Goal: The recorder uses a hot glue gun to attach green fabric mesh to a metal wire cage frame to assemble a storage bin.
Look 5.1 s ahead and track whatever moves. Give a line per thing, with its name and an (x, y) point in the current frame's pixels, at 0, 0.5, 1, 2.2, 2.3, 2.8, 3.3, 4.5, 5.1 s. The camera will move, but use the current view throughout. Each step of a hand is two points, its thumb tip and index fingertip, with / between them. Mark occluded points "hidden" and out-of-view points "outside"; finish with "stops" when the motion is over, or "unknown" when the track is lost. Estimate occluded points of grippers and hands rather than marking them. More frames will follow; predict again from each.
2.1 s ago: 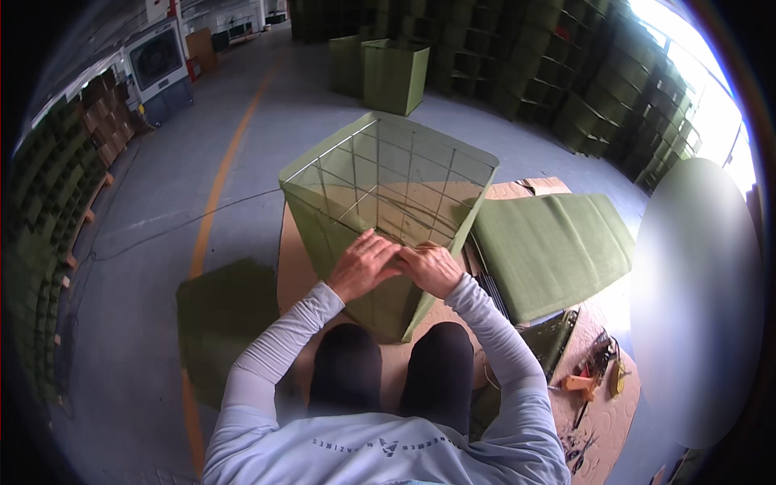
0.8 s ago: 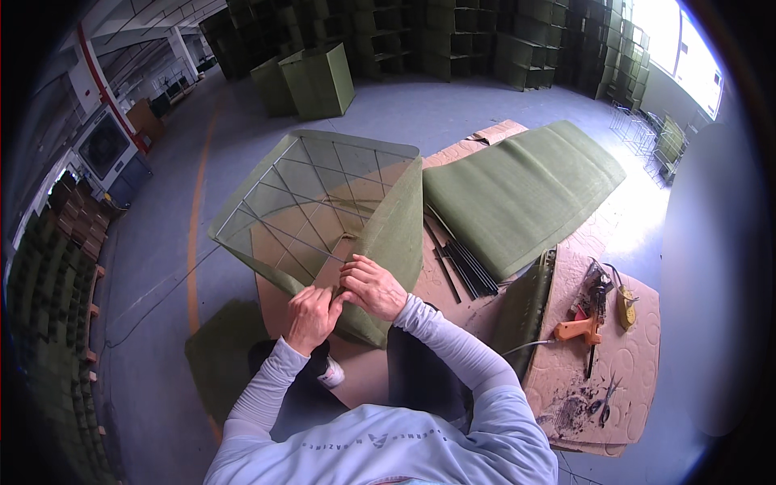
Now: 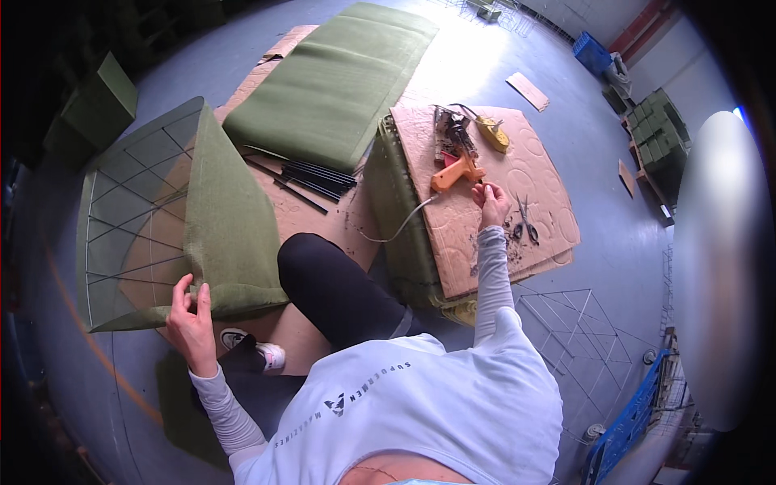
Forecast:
wire cage bin covered in green mesh fabric: (176, 224) (150, 246) (132, 267) (139, 277) (136, 277) (137, 280) (136, 278) (135, 287) (137, 287)
orange hot glue gun: (461, 165) (467, 157) (477, 146) (162, 271) (160, 276) (153, 276) (152, 272) (145, 276) (146, 274)
left hand: (203, 286)/(190, 277) (219, 298)/(196, 272) (218, 304)/(204, 300) (167, 343)/(158, 332) (163, 343)/(156, 333) (154, 345)/(149, 339) stops
right hand: (487, 185)/(483, 182) (453, 158)/(462, 171) (485, 141)/(476, 132) (190, 285)/(188, 278) (185, 293)/(185, 285) (173, 294)/(180, 291) (168, 291)/(174, 288) (155, 294)/(163, 289) (157, 294)/(165, 289)

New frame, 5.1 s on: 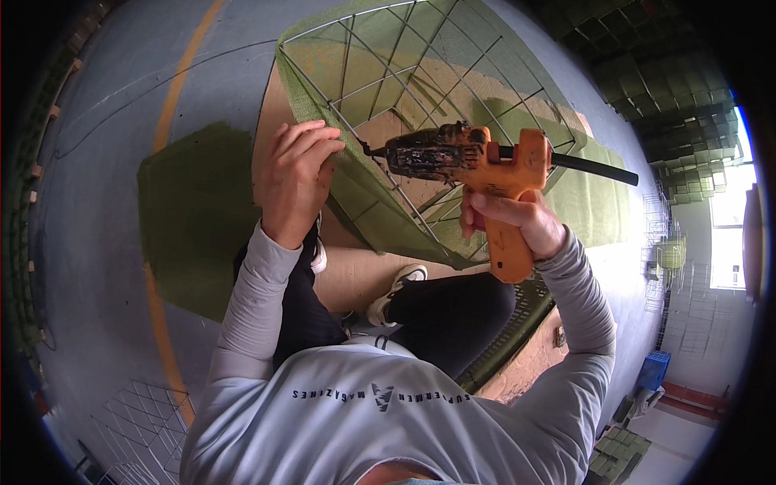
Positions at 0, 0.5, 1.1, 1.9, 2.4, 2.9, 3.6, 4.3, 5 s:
wire cage bin covered in green mesh fabric: (412, 121) (411, 123) (411, 123) (414, 125) (417, 126) (419, 125) (428, 129) (428, 133) (431, 137)
orange hot glue gun: (487, 172) (511, 201) (490, 169) (508, 184) (517, 203) (517, 206) (524, 232) (533, 253) (541, 274)
left hand: (323, 160)/(336, 145) (325, 159)/(336, 146) (325, 160)/(336, 146) (329, 157)/(335, 146) (325, 159)/(337, 145) (331, 159)/(342, 143) (370, 223)/(382, 210) (377, 229)/(394, 219) (392, 241)/(410, 236)
right hand: (474, 199)/(470, 200) (501, 231)/(492, 229) (497, 171)/(481, 189) (509, 201)/(496, 207) (517, 228)/(504, 228) (512, 230)/(502, 231) (519, 257)/(510, 257) (529, 283)/(521, 274) (535, 313)/(524, 281)

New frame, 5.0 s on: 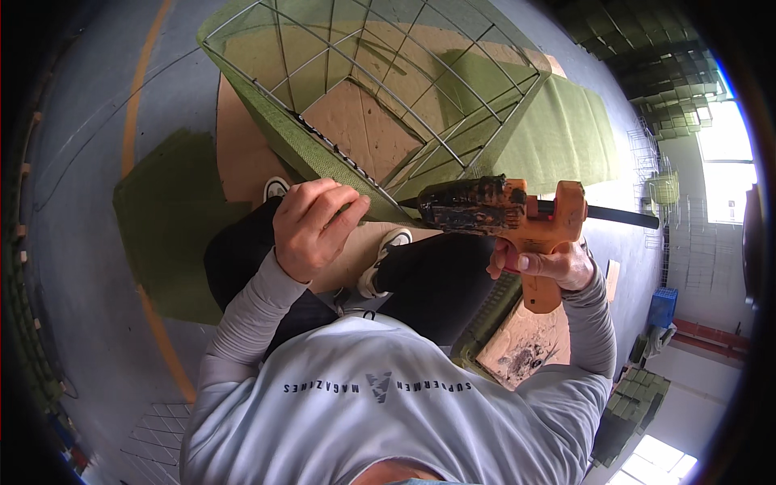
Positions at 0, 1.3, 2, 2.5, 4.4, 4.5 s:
wire cage bin covered in green mesh fabric: (366, 91) (376, 108) (376, 109) (376, 104) (378, 126) (378, 125)
orange hot glue gun: (518, 218) (555, 263) (547, 246) (546, 246) (537, 243) (536, 244)
left hand: (348, 208)/(362, 200) (392, 242)/(405, 226) (392, 245)/(404, 230) (406, 234)/(416, 209) (394, 246)/(396, 249) (394, 246)/(396, 249)
right hand: (517, 264)/(500, 229) (538, 314)/(538, 290) (536, 295)/(529, 264) (540, 299)/(531, 270) (543, 299)/(519, 270) (540, 297)/(517, 268)

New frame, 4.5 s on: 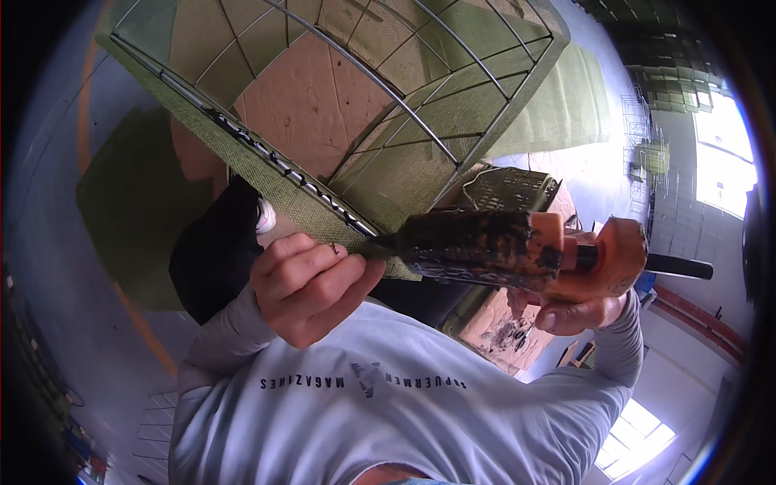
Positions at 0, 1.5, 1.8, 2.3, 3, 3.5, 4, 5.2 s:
wire cage bin covered in green mesh fabric: (337, 103) (338, 80) (340, 76) (339, 70) (331, 67) (333, 50) hidden (331, 45)
orange hot glue gun: (537, 258) (573, 245) (570, 246) (569, 242) (577, 220) (578, 219) (587, 206) (604, 192)
left hand: (364, 265)/(367, 273) (367, 258)/(373, 253) (367, 258)/(376, 254) (366, 253)/(378, 251) (364, 244)/(375, 240) (365, 246)/(376, 239) unknown
right hand: (535, 324)/(512, 284) (550, 308)/(555, 285) (550, 303)/(548, 280) (555, 298)/(548, 267) (560, 263)/(553, 241) (571, 251)/(559, 226) (574, 239)/(564, 224) (586, 225)/(577, 212)

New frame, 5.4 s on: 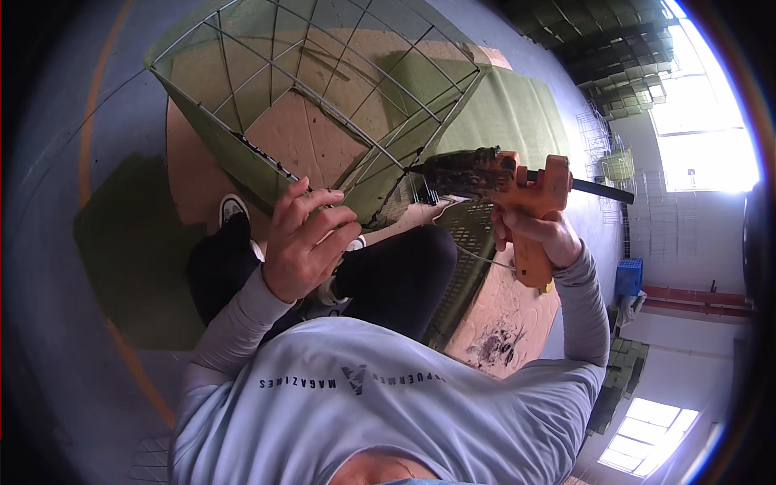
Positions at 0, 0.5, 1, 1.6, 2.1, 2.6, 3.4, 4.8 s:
orange hot glue gun: (509, 188) (526, 164) (525, 157) (527, 148) (529, 142) (532, 134) (534, 127) (526, 143)
right hand: (510, 217)/(497, 203) (519, 186)/(508, 175) (520, 174)/(512, 174) (522, 163)/(516, 164) (524, 156)/(518, 154) (525, 146)/(519, 144) (526, 138)/(520, 135) (521, 159)/(513, 156)

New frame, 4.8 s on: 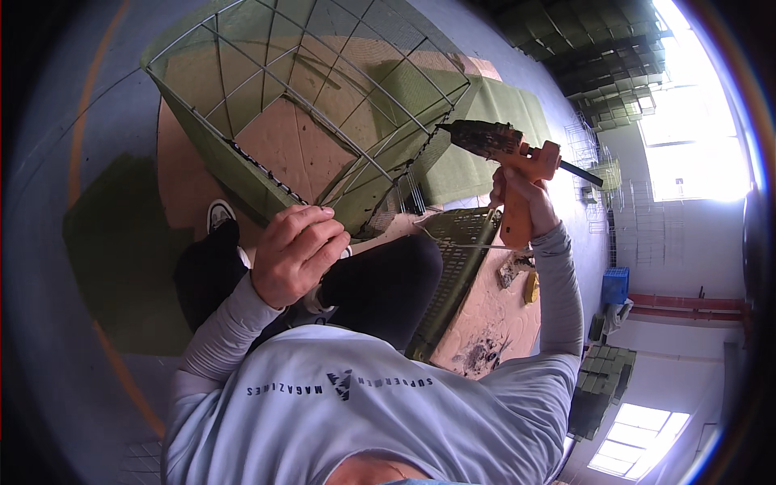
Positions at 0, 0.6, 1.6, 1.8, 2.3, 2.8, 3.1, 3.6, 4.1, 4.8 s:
wire cage bin covered in green mesh fabric: (307, 104) (309, 100) (311, 104) (310, 104) (307, 105) (307, 108) (305, 108) (306, 110) (327, 108) (379, 114)
orange hot glue gun: (514, 155) (518, 149) (518, 152) (518, 153) (509, 171) (509, 173) (503, 193) (494, 208) (540, 219) (509, 293)
left hand: (334, 249)/(344, 238) (332, 247)/(342, 237) (332, 248)/(343, 240) (330, 245)/(343, 238) (333, 248)/(343, 237) (331, 247)/(343, 237) (335, 249)/(343, 237) (336, 249)/(344, 236) (334, 245)/(342, 236) (313, 222)/(315, 217)
right hand: (508, 171)/(501, 168) (514, 161)/(505, 162) (511, 165)/(505, 166) (510, 168)/(504, 169) (504, 193)/(495, 181) (504, 198)/(495, 184) (499, 219)/(489, 204) (493, 239)/(479, 220) (536, 246)/(516, 225) (520, 292)/(513, 285)

